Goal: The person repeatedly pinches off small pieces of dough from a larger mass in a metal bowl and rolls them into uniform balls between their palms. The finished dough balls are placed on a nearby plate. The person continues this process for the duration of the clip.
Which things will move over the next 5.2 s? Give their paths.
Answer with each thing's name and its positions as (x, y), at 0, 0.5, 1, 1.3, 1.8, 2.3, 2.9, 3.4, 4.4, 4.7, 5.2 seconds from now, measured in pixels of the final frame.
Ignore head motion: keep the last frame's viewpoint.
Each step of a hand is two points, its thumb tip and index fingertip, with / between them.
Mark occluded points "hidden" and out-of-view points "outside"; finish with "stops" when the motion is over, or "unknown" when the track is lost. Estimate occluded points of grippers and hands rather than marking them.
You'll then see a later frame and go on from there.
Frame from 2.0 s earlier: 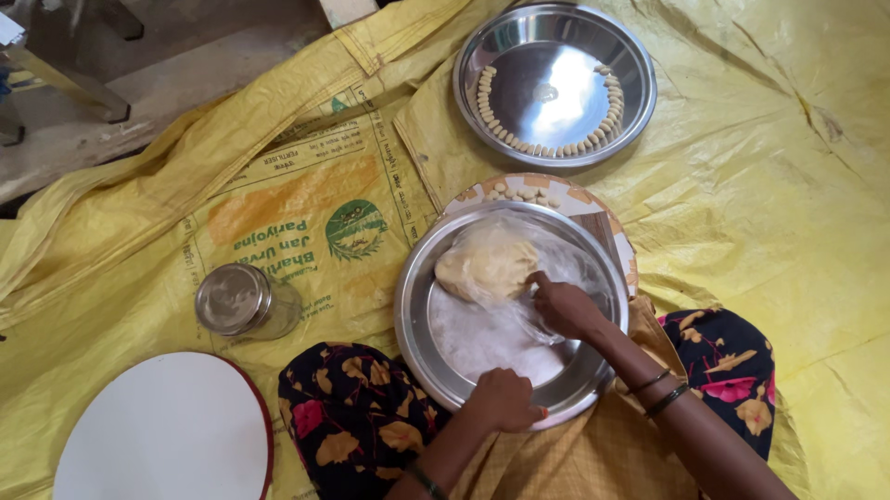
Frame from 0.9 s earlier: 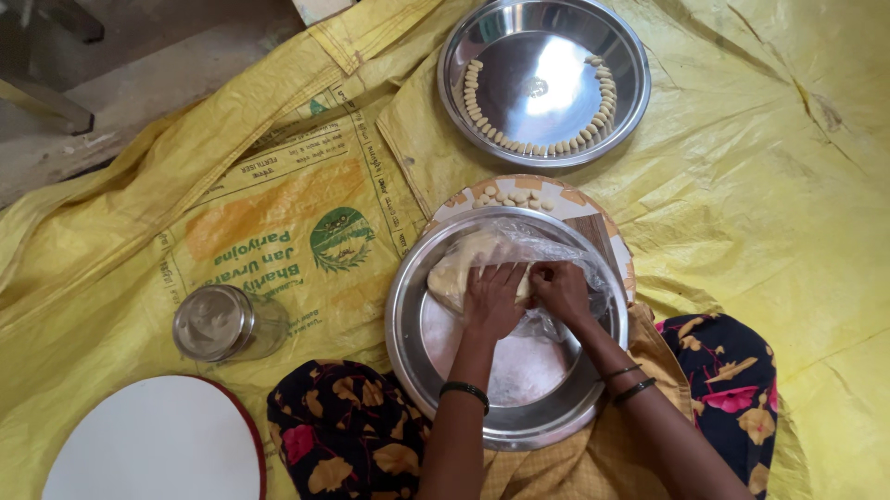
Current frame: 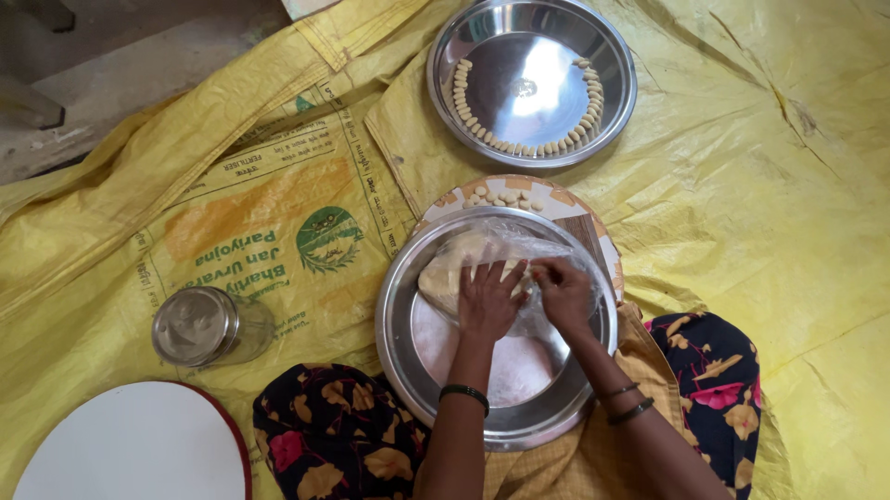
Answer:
large dough mass: (470, 275) (461, 294) stops
clear plastic wrap: (531, 275) (503, 324) stops
small dough ball: (537, 274) (513, 274) (493, 282) (492, 286) (485, 293) (477, 286) (545, 250) (510, 277) hidden hidden hidden
left hand: (528, 292)/(523, 259) (501, 266)/(514, 251) (485, 281)/(482, 267) (491, 298)/(491, 273) (475, 296)/(482, 282) (474, 286)/(456, 265) (489, 279)/(481, 262) (489, 254)/(498, 251) (399, 254)/(457, 214) stops
right hand: (535, 269)/(533, 260) (522, 277)/(520, 264) (499, 288)/(496, 269) (495, 285)/(494, 272) (492, 292)/(492, 281) (480, 297)/(476, 278) (540, 255)/(534, 246) (517, 280)/(512, 263) (459, 341)/(455, 291) (455, 347)/(449, 295) (456, 333)/(449, 285)

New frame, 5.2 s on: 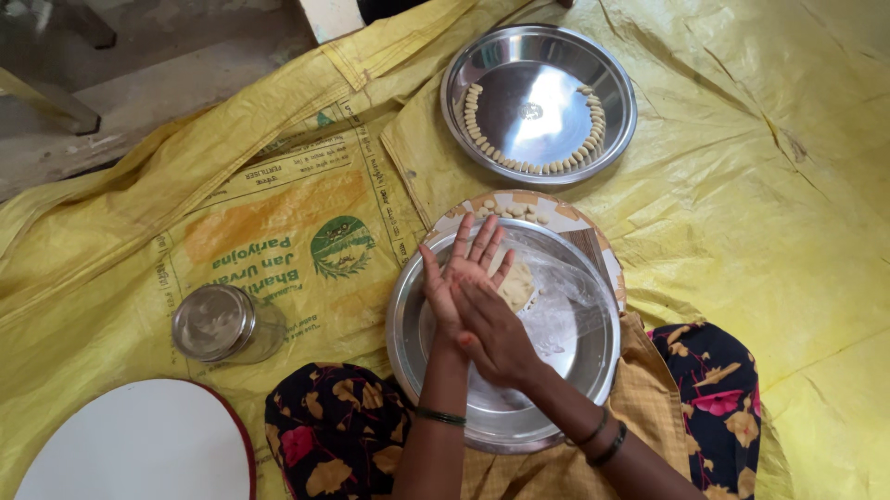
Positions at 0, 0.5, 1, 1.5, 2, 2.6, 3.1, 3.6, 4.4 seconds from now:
left hand: (418, 249)/(473, 216) (420, 254)/(473, 220) (424, 249)/(482, 218) (414, 256)/(468, 222) (422, 251)/(484, 222) (425, 255)/(482, 222) (432, 250)/(492, 220) (436, 248)/(485, 225) (501, 276)/(481, 236)
right hand: (470, 328)/(464, 284) (476, 328)/(468, 285) (468, 332)/(466, 282) (463, 344)/(461, 293) (460, 338)/(466, 281) (467, 340)/(478, 282) (466, 353)/(468, 290) (498, 321)/(485, 303) (555, 258)/(561, 245)

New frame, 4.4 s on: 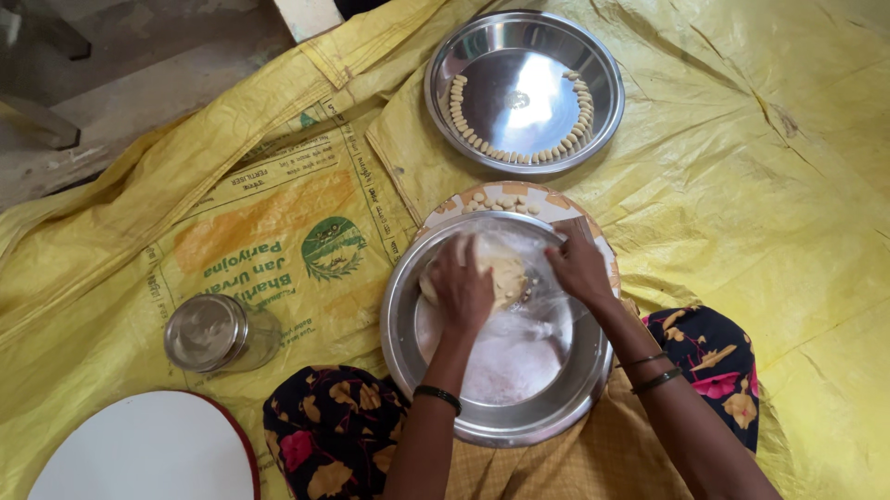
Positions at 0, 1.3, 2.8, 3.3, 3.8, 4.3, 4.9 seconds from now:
large dough mass: (474, 279) (451, 296) (450, 304) (454, 314) (446, 314) stops
clear plastic wrap: (520, 271) (491, 294) (483, 309) (481, 308) (456, 319) (437, 308) (435, 305)
left hand: (493, 272)/(470, 233) (492, 294)/(481, 271) (489, 273)/(482, 263) (457, 250)/(453, 237) (483, 342)/(473, 272) (491, 334)/(468, 270) (497, 325)/(481, 277)
right hand: (546, 251)/(553, 237) (536, 243)/(535, 242) (510, 274)/(518, 256) (500, 302)/(497, 298) (498, 309)/(493, 299) (495, 315)/(497, 314) (489, 297)/(489, 292)

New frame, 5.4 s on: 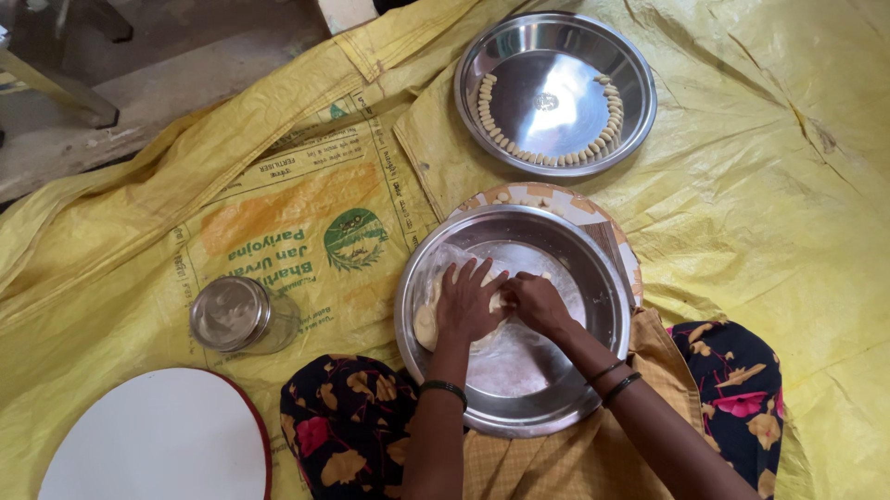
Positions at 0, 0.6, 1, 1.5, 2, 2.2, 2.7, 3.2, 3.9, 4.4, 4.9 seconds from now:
clear plastic wrap: (456, 296) (446, 291) (445, 295) (449, 299) (447, 296) (443, 296) (415, 310) stops
left hand: (509, 312)/(505, 271) (512, 306)/(502, 271) (513, 301)/(497, 269) (514, 299)/(497, 272) (510, 299)/(493, 273) (511, 297)/(495, 269) (488, 249)/(484, 243) (418, 244)/(480, 209) (422, 247)/(485, 214) (423, 249)/(479, 217) (436, 250)/(498, 222)
right hand: (509, 301)/(506, 291) (524, 260)/(518, 259) (514, 268)/(508, 258) (515, 268)/(506, 262) (507, 271)/(499, 259) (510, 269)/(501, 262) (504, 273)/(501, 266) (462, 332)/(461, 282) (471, 328)/(469, 282) (475, 335)/(471, 293) (481, 326)/(478, 281)

